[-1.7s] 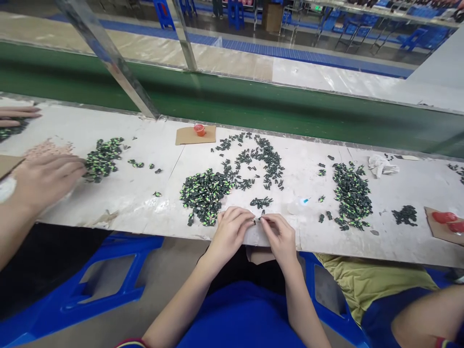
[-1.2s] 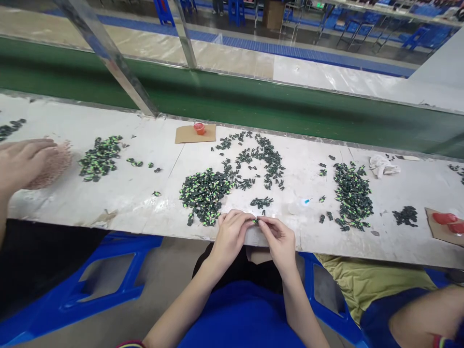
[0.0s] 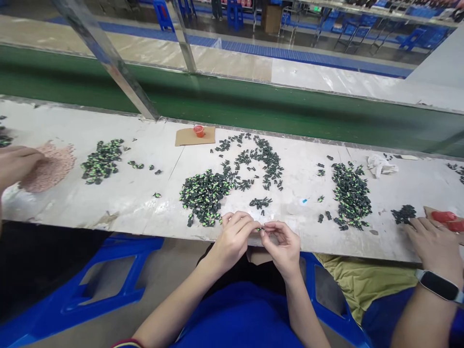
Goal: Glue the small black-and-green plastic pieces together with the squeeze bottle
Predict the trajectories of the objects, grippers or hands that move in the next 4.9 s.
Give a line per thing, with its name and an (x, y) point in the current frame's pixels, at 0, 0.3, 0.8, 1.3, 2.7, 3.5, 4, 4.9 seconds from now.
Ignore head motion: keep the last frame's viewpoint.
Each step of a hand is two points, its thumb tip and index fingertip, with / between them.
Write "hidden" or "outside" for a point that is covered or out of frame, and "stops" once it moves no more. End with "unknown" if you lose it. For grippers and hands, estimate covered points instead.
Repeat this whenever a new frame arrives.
translucent glue squeeze bottle with blue tip: (297, 205) (297, 205) (297, 205) (298, 211) (279, 218) (279, 219) (301, 209) (298, 201)
small black-and-green plastic piece: (261, 229) (268, 229) (318, 210) hidden hidden hidden hidden hidden
small black-and-green plastic piece: hidden hidden hidden (248, 208) (254, 220) (254, 220) (254, 220) (247, 215)
left hand: (249, 225)/(261, 228) (260, 228)/(268, 231) (234, 188)/(234, 188) (243, 207)/(248, 209) (250, 222)/(253, 217) (250, 221)/(253, 219) (250, 222)/(253, 219) (241, 215)/(246, 216)
right hand: (261, 231)/(263, 227) (268, 232)/(267, 228) (308, 215)/(319, 208) (289, 217)/(298, 214) (278, 213)/(280, 221) (278, 214)/(281, 222) (295, 214)/(307, 215) (263, 211)/(261, 213)

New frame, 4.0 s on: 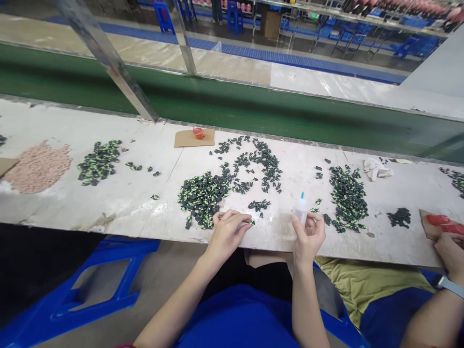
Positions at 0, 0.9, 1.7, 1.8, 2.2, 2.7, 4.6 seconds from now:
translucent glue squeeze bottle with blue tip: (299, 212) (296, 204) (296, 204) (296, 204) (296, 204) (296, 204) (297, 225)
left hand: (248, 224)/(251, 222) (240, 218)/(244, 219) (244, 220)/(251, 219) (244, 220)/(251, 220) (245, 222)/(253, 224) (243, 224)/(254, 227) (263, 230)/(265, 229)
right hand: (293, 217)/(305, 217) (262, 214)/(259, 216) (256, 223)/(251, 218) (255, 224)/(252, 219) (255, 229)/(255, 228) (255, 229)/(256, 230) (283, 229)/(293, 224)

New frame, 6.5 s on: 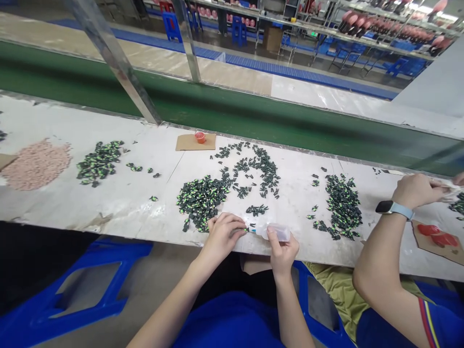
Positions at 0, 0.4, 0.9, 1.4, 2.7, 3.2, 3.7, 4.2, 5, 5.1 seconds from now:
translucent glue squeeze bottle with blue tip: (274, 232) (271, 231) (271, 231) (276, 230) hidden hidden (286, 217) stops
small black-and-green plastic piece: (246, 229) (247, 229) (247, 229) (247, 229) hidden hidden (246, 215) (245, 221) (248, 226) (249, 226)
small black plastic piece: hidden hidden hidden hidden hidden hidden (256, 213) (249, 219) (250, 224) (251, 224)
left hand: (244, 231)/(247, 232) (243, 231)/(246, 232) (243, 230)/(246, 234) (242, 230)/(246, 234) outside (212, 198)/(212, 191) (244, 213)/(249, 214) (237, 217)/(247, 218) (239, 220)/(249, 224) (240, 220)/(249, 224)

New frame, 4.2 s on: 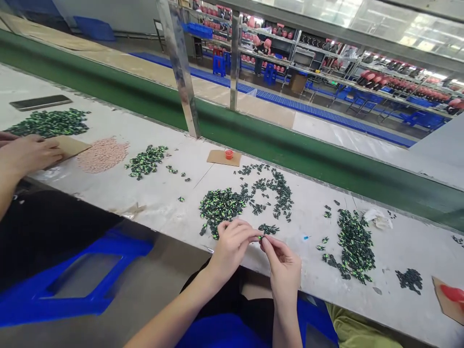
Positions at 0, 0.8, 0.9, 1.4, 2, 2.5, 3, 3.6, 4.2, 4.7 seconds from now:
translucent glue squeeze bottle with blue tip: (298, 242) (298, 242) (298, 242) (298, 242) (298, 242) (298, 242) (298, 242) (310, 256) (294, 253) (290, 250)
small black-and-green plastic piece: (261, 238) (262, 244) (263, 244) (263, 254) (265, 256) (279, 274) (328, 259) hidden hidden hidden
left hand: (255, 233)/(263, 236) (255, 236)/(262, 242) (256, 237)/(263, 242) (252, 244)/(262, 252) (254, 244)/(268, 252) (267, 267)/(277, 266) (236, 212)/(245, 211) (254, 240)/(256, 240) (257, 244)/(264, 235) (256, 244)/(263, 234)
right hand: (264, 241)/(263, 239) (263, 246)/(263, 243) (262, 248)/(263, 242) (262, 251)/(267, 242) (266, 255)/(270, 244) (284, 276)/(284, 264) (317, 256)/(328, 249) (293, 251)/(301, 252) (289, 249)/(287, 251) (286, 247)/(284, 254)

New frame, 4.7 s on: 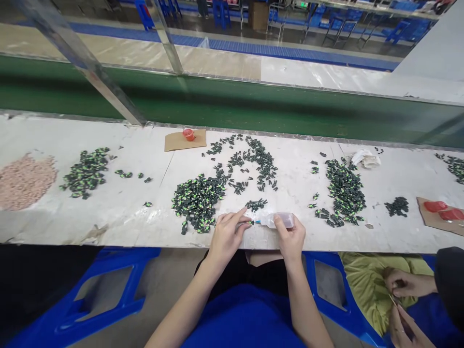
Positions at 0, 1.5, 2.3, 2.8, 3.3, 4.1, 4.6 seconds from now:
translucent glue squeeze bottle with blue tip: (278, 220) (293, 204) stops
small black-and-green plastic piece: (252, 222) (252, 223) (236, 219) (247, 221) (256, 222) (255, 231) (265, 240)
small black plastic piece: hidden hidden (262, 206) (250, 218) (258, 221) hidden hidden
left hand: (247, 222)/(251, 209) (247, 221)/(253, 222) (230, 220)/(235, 219) (243, 222)/(249, 220) (249, 222)/(259, 222) (245, 228)/(258, 230) (256, 235)/(269, 238)
right hand: (276, 216)/(277, 222) (286, 205)/(300, 200) (265, 207)/(259, 205) (250, 219)/(250, 218) (258, 223)/(259, 221) (255, 231)/(259, 230) (264, 240)/(267, 236)

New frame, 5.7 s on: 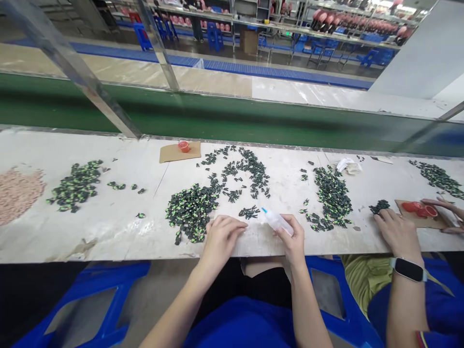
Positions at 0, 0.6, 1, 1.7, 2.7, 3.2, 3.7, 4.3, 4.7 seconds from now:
translucent glue squeeze bottle with blue tip: (279, 223) (269, 224) (267, 223) (268, 224) (286, 215) (283, 214) stops
left hand: (242, 226)/(246, 228) (239, 232)/(242, 228) (239, 231)/(242, 228) (238, 232)/(242, 229) (239, 226)/(241, 224) (237, 215)/(241, 219) (243, 230)/(246, 226) (242, 229)/(249, 230) (241, 227)/(249, 219)
right hand: (273, 226)/(275, 220) (271, 216)/(275, 233) (269, 216)/(273, 233) (270, 216)/(273, 233) (287, 216)/(286, 216) (274, 217)/(299, 203) (256, 225)/(253, 221) (251, 230)/(250, 228) (253, 231)/(252, 228)

